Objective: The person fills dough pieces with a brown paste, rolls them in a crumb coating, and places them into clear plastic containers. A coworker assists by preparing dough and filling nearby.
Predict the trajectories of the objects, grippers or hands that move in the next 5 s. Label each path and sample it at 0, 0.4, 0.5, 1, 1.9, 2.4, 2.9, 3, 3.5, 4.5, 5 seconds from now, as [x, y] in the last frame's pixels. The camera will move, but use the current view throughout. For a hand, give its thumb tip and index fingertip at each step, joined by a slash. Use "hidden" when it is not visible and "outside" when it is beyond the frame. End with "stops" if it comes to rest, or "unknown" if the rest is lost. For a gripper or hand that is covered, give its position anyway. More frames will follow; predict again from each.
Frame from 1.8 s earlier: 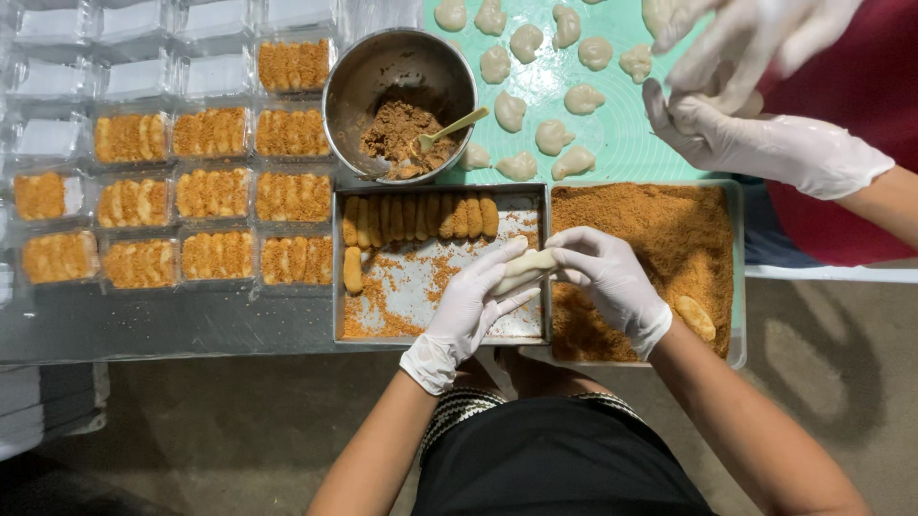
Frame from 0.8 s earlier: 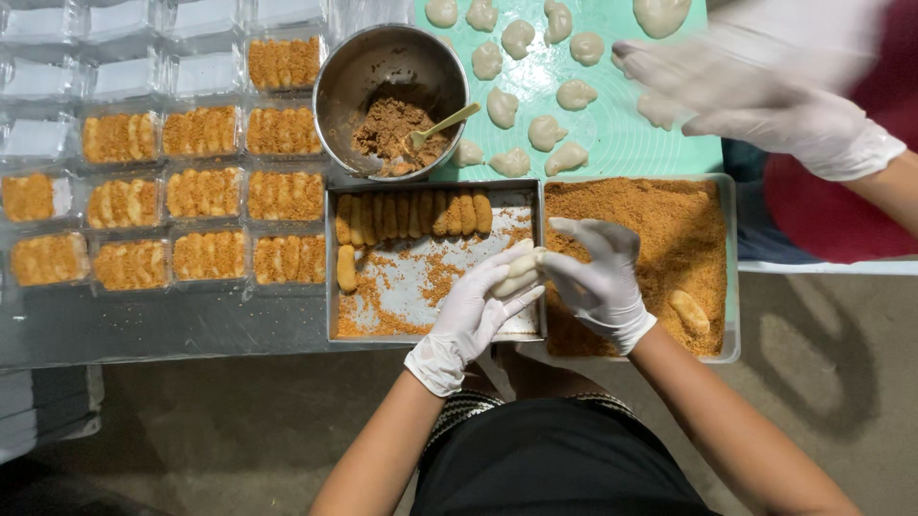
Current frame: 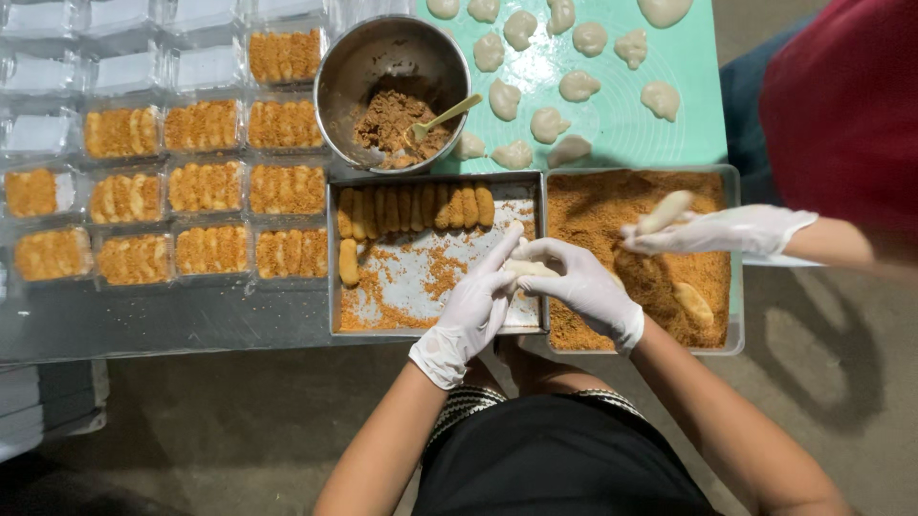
filled dough roll: [528, 269] [519, 287] [519, 289] [520, 281] [528, 277] [518, 269] [522, 275] [558, 287] [520, 279] [568, 325] [573, 321]
filled dough roll: hidden hidden [618, 300] [618, 300] [618, 300] [618, 300] [618, 300] [618, 300] [618, 300] [599, 267] [606, 266]
left hand: [512, 271]/[518, 234] [511, 245]/[525, 224] [505, 243]/[508, 219] [507, 271]/[509, 269] [529, 287]/[527, 269] [490, 259]/[522, 240] [495, 255]/[539, 232] [493, 252]/[541, 227] [466, 259]/[515, 237] [521, 286]/[531, 269] [571, 315]/[569, 300]
right hand: [524, 281]/[516, 260] [525, 287]/[509, 279] [528, 287]/[509, 278] [532, 278]/[520, 268] [543, 279]/[535, 272] [528, 300]/[518, 273] [517, 295]/[510, 268] [512, 309]/[498, 273] [535, 272]/[508, 240] [590, 302]/[577, 283] [592, 317]/[589, 302]

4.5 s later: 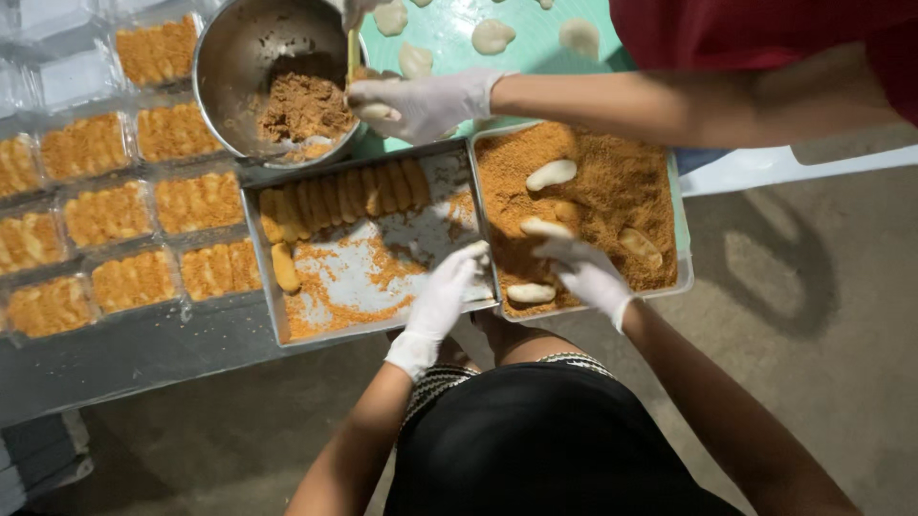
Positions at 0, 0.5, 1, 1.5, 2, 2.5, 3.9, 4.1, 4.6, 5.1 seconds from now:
filled dough roll: [551, 175] [551, 175] [551, 175] [526, 202] [538, 192] [535, 204] stops
pale dough piece: [416, 60] [416, 60] [416, 60] [416, 60] [416, 60] [416, 60] [416, 60] [427, 62] [417, 68] [442, 179]
left hand: [472, 261]/[482, 241] [533, 282]/[529, 268] [527, 284]/[521, 262] [506, 282]/[509, 264] [524, 200]/[521, 189] [504, 260]/[505, 254] [318, 223]/[362, 208] [298, 215]/[343, 204] [358, 168]/[370, 160] [454, 204]/[450, 207]
right hand: [550, 266]/[535, 249] [554, 281]/[551, 267] [558, 283]/[556, 263] [522, 223]/[519, 196] [547, 197]/[550, 189] [550, 256]/[559, 251] [443, 103]/[444, 110] [444, 66]/[460, 63] [440, 98]/[447, 94] [474, 171]/[466, 171]

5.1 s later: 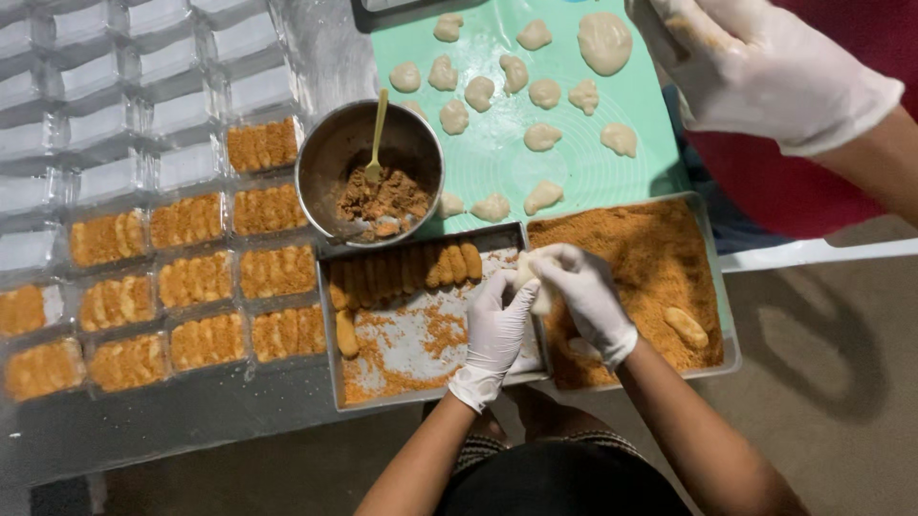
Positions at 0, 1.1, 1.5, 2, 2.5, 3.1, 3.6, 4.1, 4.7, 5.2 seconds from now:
pale dough piece: [532, 280] [456, 314] [412, 292] [285, 246] [307, 201] [295, 197] [300, 186] [302, 194] [273, 213] [278, 220]
yellow plastic spoon: [377, 136] [377, 136] [377, 136] [428, 124] [414, 141] [407, 180] [357, 161] [351, 142] [398, 176] [385, 207]
left hand: [528, 285]/[522, 287] [406, 306]/[474, 274] [395, 285]/[416, 265] [270, 244]/[299, 222] [289, 201]/[322, 184] [273, 202]/[308, 182] [283, 194]/[314, 175] [295, 195]/[326, 184] [259, 214]/[296, 198] [265, 220]/[295, 206]
right hand: [545, 257]/[536, 255] [473, 351]/[461, 285] [428, 239]/[421, 234] [399, 156]/[410, 161] [386, 168]/[384, 168] [377, 199]/[384, 192] [357, 187]/[334, 171] [356, 167]/[341, 162] [386, 185]/[381, 183] [384, 208]/[386, 214]

